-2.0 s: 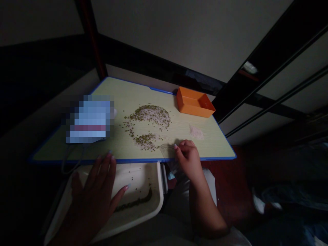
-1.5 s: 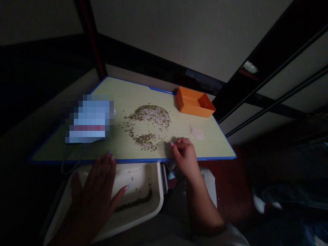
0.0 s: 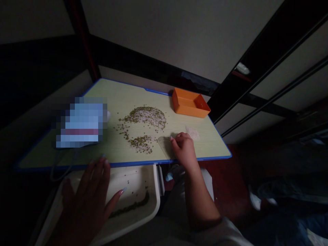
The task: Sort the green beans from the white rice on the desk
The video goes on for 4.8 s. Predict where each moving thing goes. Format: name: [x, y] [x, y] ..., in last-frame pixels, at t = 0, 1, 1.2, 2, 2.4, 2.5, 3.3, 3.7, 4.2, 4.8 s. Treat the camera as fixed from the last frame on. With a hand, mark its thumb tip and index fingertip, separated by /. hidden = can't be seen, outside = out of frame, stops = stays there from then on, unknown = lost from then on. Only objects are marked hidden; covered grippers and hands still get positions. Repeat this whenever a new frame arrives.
clear plastic scraper: [165, 143] [190, 132] [190, 131] [152, 145] [149, 148] [151, 148] [158, 151] [160, 149] [156, 148] [154, 152]
left hand: [117, 187]/[109, 166] [116, 187]/[108, 166] [116, 187]/[108, 166] [122, 189]/[108, 165] [122, 188]/[109, 165] [122, 189]/[109, 165] [124, 189]/[108, 165] stops
right hand: [171, 137]/[172, 148] [196, 129]/[195, 136] [196, 128]/[195, 137] [152, 141]/[156, 143] [149, 144]/[154, 146] [152, 143]/[156, 146] [164, 149]/[168, 154] [166, 146]/[169, 153] [162, 146]/[165, 153] [160, 149]/[165, 156]

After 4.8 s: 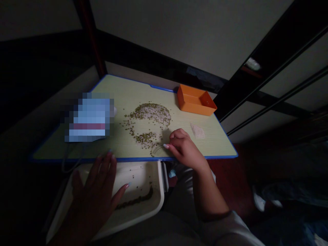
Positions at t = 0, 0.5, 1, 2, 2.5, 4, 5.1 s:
left hand: [130, 184]/[115, 159] [130, 185]/[115, 159] [131, 186]/[115, 159] [130, 186]/[114, 160] [130, 184]/[114, 160] [129, 184]/[114, 160] [123, 180]/[114, 160]

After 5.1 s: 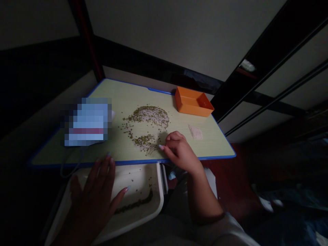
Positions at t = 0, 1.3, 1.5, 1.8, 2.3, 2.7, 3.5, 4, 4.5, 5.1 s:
clear plastic scraper: [154, 148] [164, 149] [168, 144] [176, 142] [179, 140] [175, 142] [171, 143] [171, 143] [169, 144] [174, 144]
left hand: [122, 184]/[113, 163] [121, 184]/[114, 164] [121, 184]/[114, 164] [122, 183]/[113, 163] [122, 184]/[113, 164] [122, 184]/[113, 163] [121, 184]/[113, 164] [130, 189]/[113, 163] [127, 187]/[113, 163] [121, 184]/[114, 163]
right hand: [161, 146]/[165, 155] [168, 144]/[172, 155] [174, 141]/[177, 151] [183, 139]/[184, 151] [186, 136]/[188, 146] [181, 138]/[183, 150] [177, 139]/[181, 151] [176, 138]/[180, 150] [175, 140]/[180, 151] [180, 141]/[184, 154]

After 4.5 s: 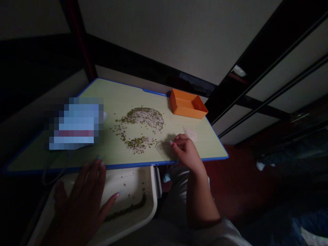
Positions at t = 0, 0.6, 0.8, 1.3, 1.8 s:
left hand: [119, 192]/[104, 167] [112, 189]/[104, 168] [112, 190]/[104, 168] [118, 191]/[104, 167] [119, 192]/[104, 167]

